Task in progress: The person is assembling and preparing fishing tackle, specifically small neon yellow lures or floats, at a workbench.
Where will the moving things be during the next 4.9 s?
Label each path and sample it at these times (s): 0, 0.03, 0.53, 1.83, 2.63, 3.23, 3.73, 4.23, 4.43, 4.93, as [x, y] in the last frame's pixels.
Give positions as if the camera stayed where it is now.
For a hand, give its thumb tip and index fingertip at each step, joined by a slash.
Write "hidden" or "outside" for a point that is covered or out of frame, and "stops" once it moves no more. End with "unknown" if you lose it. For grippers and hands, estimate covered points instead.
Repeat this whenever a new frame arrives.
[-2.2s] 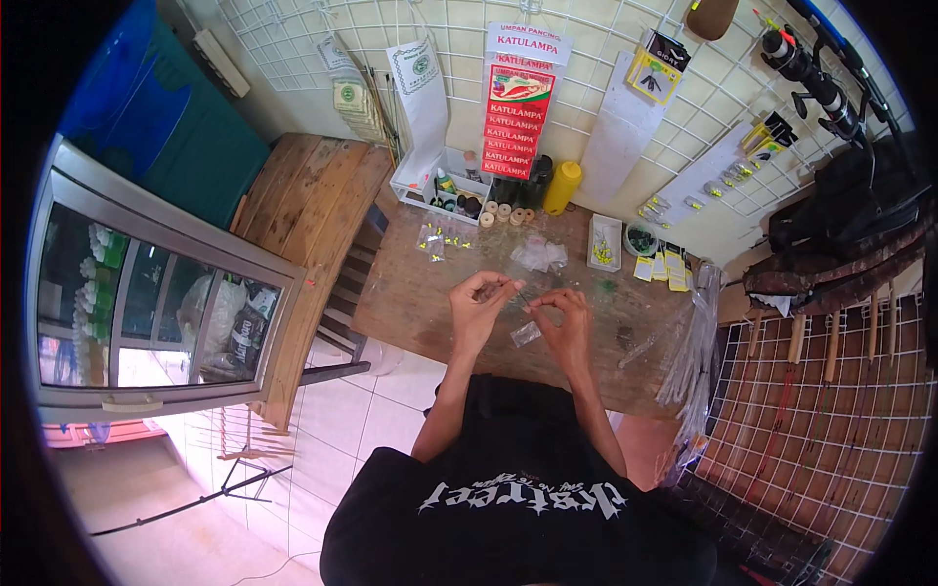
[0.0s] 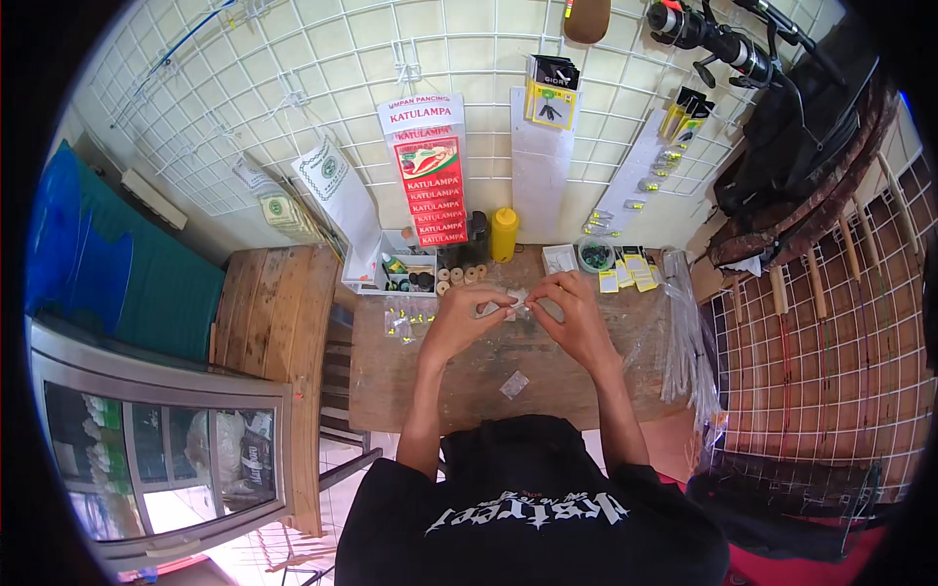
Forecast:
neon yellow bead rig: [520, 303] [521, 303] [518, 322] [507, 324] [508, 320] [505, 320] [520, 327] [525, 332] stops
left hand: [511, 313]/[510, 299] [510, 313]/[509, 300] [510, 322]/[509, 319] [508, 313]/[499, 300] unknown
right hand: [537, 307]/[538, 299] [537, 307]/[539, 299] [528, 328]/[531, 320] [511, 337]/[508, 330] [513, 331]/[516, 326] [512, 331]/[512, 326] [527, 333]/[526, 329] [524, 338]/[524, 337] [524, 341]/[524, 338] [531, 336]/[534, 325]

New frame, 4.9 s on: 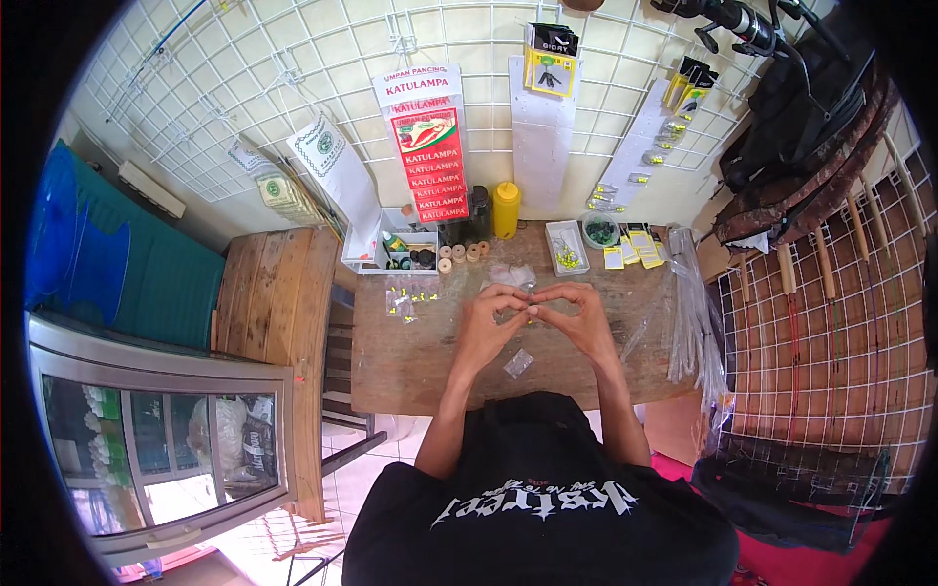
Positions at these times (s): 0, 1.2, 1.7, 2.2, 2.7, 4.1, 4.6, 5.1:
small clear zip bag: [519, 363] [519, 363] [523, 357] [522, 338] [540, 305] [539, 321] [531, 332] [534, 331]
neon yellow bead rig: [531, 308] [552, 300] [549, 329] [554, 336] [536, 345] hidden hidden hidden
left hand: [531, 313]/[529, 308] [530, 369]/[513, 333] [525, 365]/[518, 336] [522, 338]/[515, 336] [529, 314]/[530, 315] [546, 357]/[556, 320] [542, 365]/[549, 336] [538, 355]/[547, 329]
right hand: [534, 311]/[537, 300] [558, 297]/[560, 296] [551, 322]/[555, 323] [555, 332]/[557, 332] [544, 352]/[547, 342] [549, 360]/[550, 349] [551, 369]/[550, 359] [550, 383]/[549, 370]

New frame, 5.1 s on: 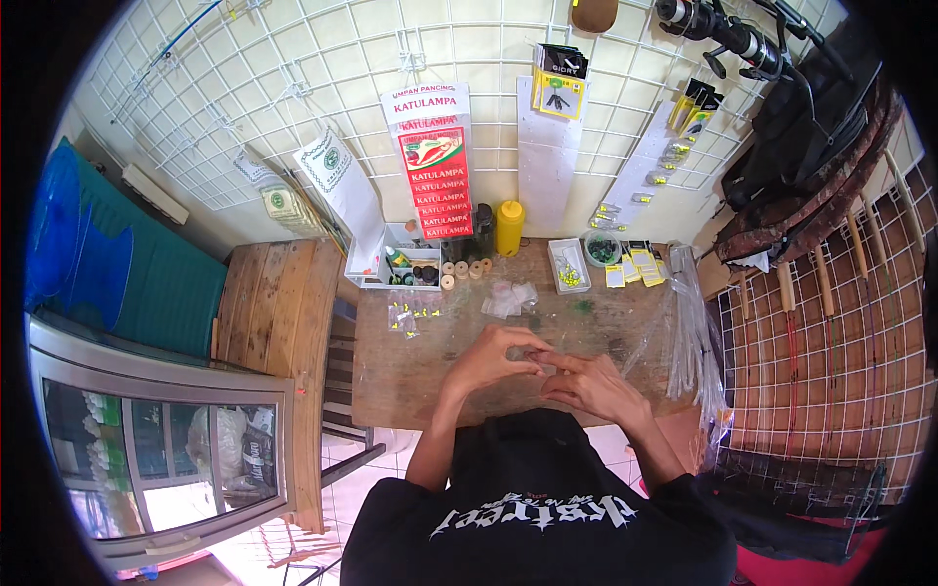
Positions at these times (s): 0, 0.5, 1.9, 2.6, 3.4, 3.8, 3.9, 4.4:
small clear zip bag: [544, 365] [545, 337] [552, 317] [563, 293] stops
neon yellow bead rig: hidden [561, 348] [552, 322] [568, 281] [571, 284] [566, 285] [567, 285] [567, 297]
left hand: [540, 373]/[548, 347] [542, 349]/[546, 323] [560, 338]/[557, 293] [566, 311]/[557, 279] [571, 308]/[563, 283] unknown
right hand: [551, 401]/[550, 388] [577, 347]/[576, 337] [565, 318]/[564, 306] [572, 297]/[576, 287] [577, 301]/[576, 289] [589, 290]/[591, 281] [588, 293]/[590, 283] [572, 310]/[575, 294]

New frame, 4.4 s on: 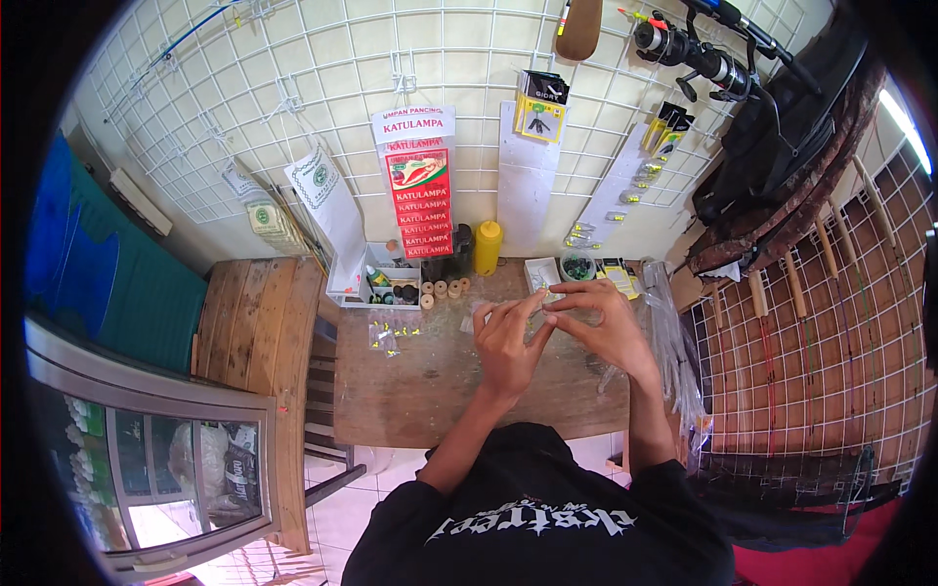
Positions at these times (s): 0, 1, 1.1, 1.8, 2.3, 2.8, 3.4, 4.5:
small clear zip bag: [548, 305] [549, 321] [550, 324] [545, 312] [539, 320] [540, 322] [540, 325] [542, 338]
neon yellow bead rig: [548, 312] [549, 333] [549, 339] [537, 321] [527, 328] [530, 332] [528, 336] [537, 349]
left hand: [552, 320]/[542, 295] [550, 321]/[539, 296] [543, 317]/[538, 302] [549, 328]/[529, 291] [542, 328]/[537, 297] [546, 330]/[543, 301] [547, 328]/[546, 302] [540, 327]/[534, 314]

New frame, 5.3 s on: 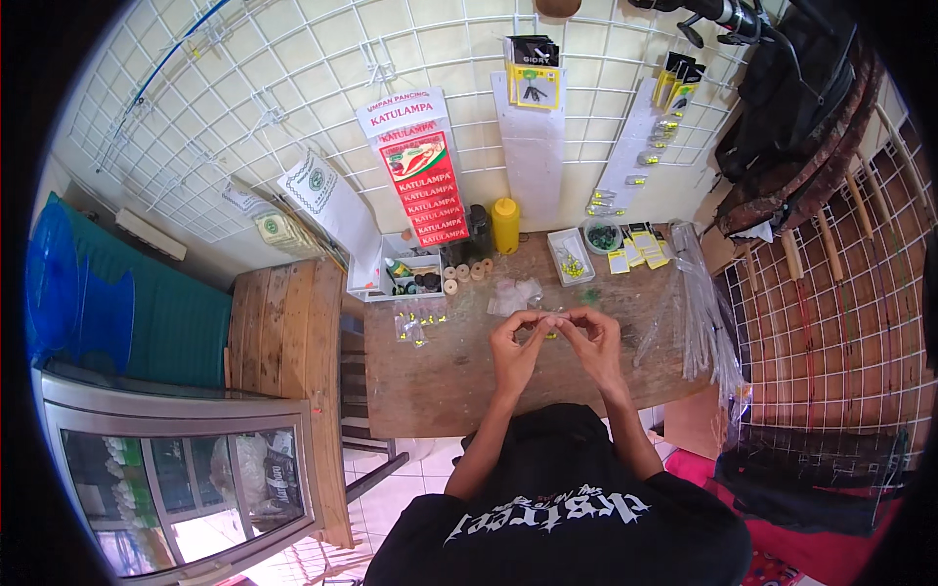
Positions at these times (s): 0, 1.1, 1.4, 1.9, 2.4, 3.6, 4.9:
small clear zip bag: [551, 327] [457, 326] [436, 325] [428, 332] stops
neon yellow bead rig: [551, 335] [459, 335] [433, 334] stops
left hand: [548, 321]/[547, 318] [444, 338]/[436, 331] [432, 357]/[423, 347] [433, 363]/[427, 346] [430, 356]/[421, 336] [509, 305]/[498, 285] [574, 340]/[574, 333]
right hand: [559, 323]/[560, 319] [463, 327]/[466, 321] [441, 330]/[441, 326] [446, 341]/[441, 334] [456, 353]/[441, 340] [578, 373]/[577, 349] [584, 358]/[578, 348]

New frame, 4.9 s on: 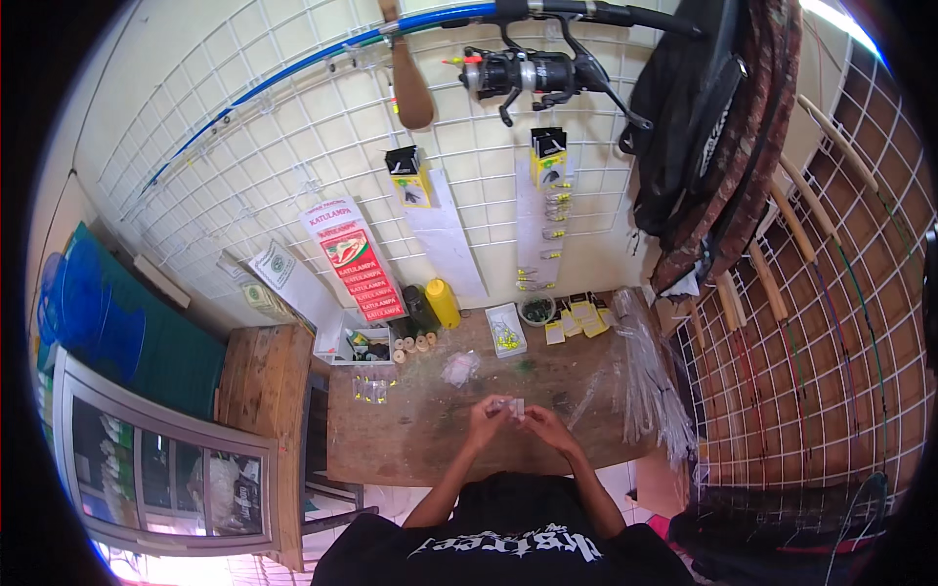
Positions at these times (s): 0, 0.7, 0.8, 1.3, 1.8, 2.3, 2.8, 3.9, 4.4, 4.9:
small clear zip bag: [516, 409] [508, 425] [509, 425] [497, 442] [490, 442] [488, 417] [486, 424] [492, 428] [482, 429] [476, 431]
left hand: [506, 406]/[507, 400] [509, 437]/[506, 412] [508, 436]/[504, 415] [497, 451]/[492, 429] [488, 451]/[482, 425] [486, 425]/[483, 415] [479, 423]/[482, 417] [486, 444]/[491, 420] [479, 438]/[479, 416] [474, 438]/[476, 421]
right hand: [518, 423]/[516, 413] [514, 426]/[514, 426] [513, 427]/[514, 427] [502, 437]/[499, 441] [494, 441]/[491, 440] [494, 422]/[498, 420] [488, 427]/[491, 424] [497, 428]/[499, 427] [485, 428]/[487, 424] [476, 435]/[479, 427]

